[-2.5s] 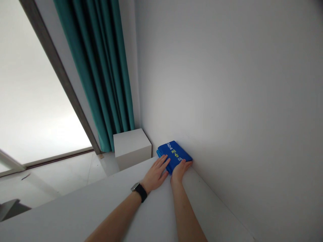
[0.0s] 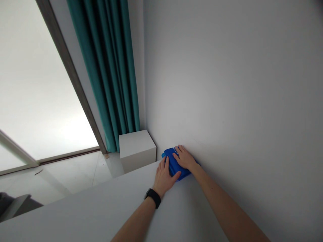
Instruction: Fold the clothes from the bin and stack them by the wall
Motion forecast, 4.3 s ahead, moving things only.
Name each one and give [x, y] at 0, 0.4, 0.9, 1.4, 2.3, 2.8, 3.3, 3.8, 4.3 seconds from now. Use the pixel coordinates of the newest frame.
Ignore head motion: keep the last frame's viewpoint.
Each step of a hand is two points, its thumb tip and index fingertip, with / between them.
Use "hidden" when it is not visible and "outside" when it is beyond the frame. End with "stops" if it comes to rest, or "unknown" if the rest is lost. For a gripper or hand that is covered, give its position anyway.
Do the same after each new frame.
left hand: [179, 172]/[168, 157] [170, 163]/[168, 153] [170, 163]/[167, 153] [179, 176]/[170, 158] [180, 180]/[173, 161] [173, 196]/[177, 179] [170, 200]/[176, 181] [187, 187]/[190, 170] [178, 165]/[177, 154]
right hand: [173, 154]/[175, 147] [175, 165]/[176, 153] [182, 170]/[184, 158] [192, 177]/[196, 170] [188, 183]/[191, 172] [186, 183]/[184, 169] [188, 187]/[182, 172] [198, 175]/[194, 161] [193, 182]/[186, 167]

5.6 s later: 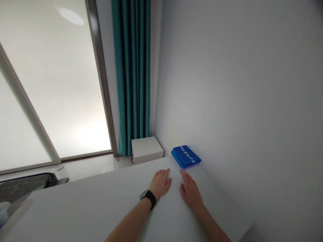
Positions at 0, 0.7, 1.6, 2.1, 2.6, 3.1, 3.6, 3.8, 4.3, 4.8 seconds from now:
left hand: [170, 180]/[170, 170] [138, 194]/[140, 190] [91, 228]/[96, 222] [90, 236]/[96, 228] outside outside outside outside unknown
right hand: [185, 185]/[181, 171] [155, 193]/[150, 179] [111, 220]/[107, 203] [111, 223]/[103, 216] [105, 230]/[97, 226] outside outside outside outside outside

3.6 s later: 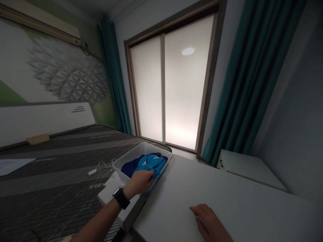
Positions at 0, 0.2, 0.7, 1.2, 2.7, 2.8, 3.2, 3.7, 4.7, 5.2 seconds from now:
light blue T-shirt: [151, 166] [151, 166] [151, 166] [154, 167] [180, 171] [182, 174] [192, 185] [228, 197] [231, 199] [232, 198]
left hand: [152, 179]/[152, 179] [152, 177]/[153, 178] [147, 175]/[151, 165] [148, 165]/[152, 164] unknown
right hand: [196, 218]/[188, 211] [174, 195]/[167, 186] [155, 170]/[155, 173] [157, 172]/[160, 156] [186, 177]/[185, 164] [189, 180]/[188, 165] [199, 191]/[196, 175] [233, 202]/[236, 188] [242, 205]/[248, 191] [264, 204]/[250, 200]

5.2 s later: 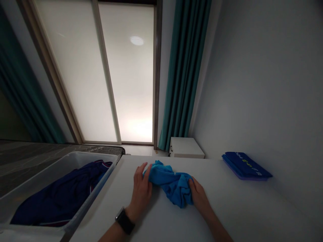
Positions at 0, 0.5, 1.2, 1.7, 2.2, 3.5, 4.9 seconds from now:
light blue T-shirt: [171, 183] [166, 186] [158, 177] [163, 182] [160, 179] [167, 187] [169, 165]
left hand: [149, 181]/[153, 167] [159, 188]/[165, 181] [163, 186]/[167, 189] [175, 215]/[174, 184] [143, 171]/[146, 173] [149, 174]/[147, 181] [146, 148]/[147, 151]
right hand: [188, 178]/[182, 178] [180, 186]/[176, 185] [180, 193]/[174, 185] [179, 193]/[175, 183] [193, 186]/[189, 179] [186, 182]/[185, 185] [184, 148]/[182, 149]

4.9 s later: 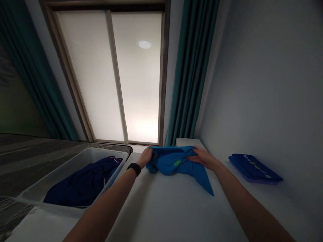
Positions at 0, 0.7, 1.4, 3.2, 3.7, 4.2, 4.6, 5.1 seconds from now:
light blue T-shirt: [176, 162] [173, 147] [171, 176] [168, 155] [171, 161] [173, 158] [169, 150] [166, 164]
left hand: [154, 146]/[156, 149] [148, 132]/[149, 137] [156, 157]/[157, 159] [151, 147]/[154, 147] unknown
right hand: [191, 147]/[188, 148] [193, 138]/[193, 143] [170, 191]/[170, 197] [186, 158]/[184, 153] [184, 154]/[184, 153] [191, 162]/[189, 160] [194, 161]/[190, 151] [191, 164]/[186, 166]

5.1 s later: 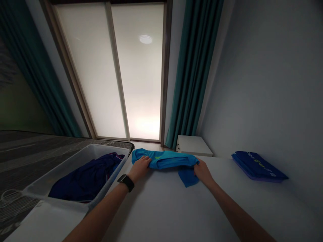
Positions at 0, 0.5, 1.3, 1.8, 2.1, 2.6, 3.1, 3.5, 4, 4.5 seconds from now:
light blue T-shirt: [168, 161] [175, 144] [176, 176] [177, 175] [176, 176] [176, 176] [176, 183] [176, 185] [173, 184] [177, 192]
left hand: [151, 165]/[151, 165] [151, 142]/[154, 136] [145, 189]/[149, 181] [150, 190]/[151, 193] [150, 200]/[152, 198] [154, 198]/[155, 201] [150, 209]/[150, 214] [154, 193]/[157, 194] [160, 181]/[160, 170] [161, 189]/[157, 175]
right hand: [192, 161]/[187, 163] [197, 142]/[194, 137] [213, 200]/[201, 186] [204, 200]/[197, 198] [204, 204]/[199, 203] [201, 204]/[198, 207] [207, 218]/[203, 226] [200, 201]/[190, 201] [181, 187]/[180, 175] [185, 200]/[183, 184]

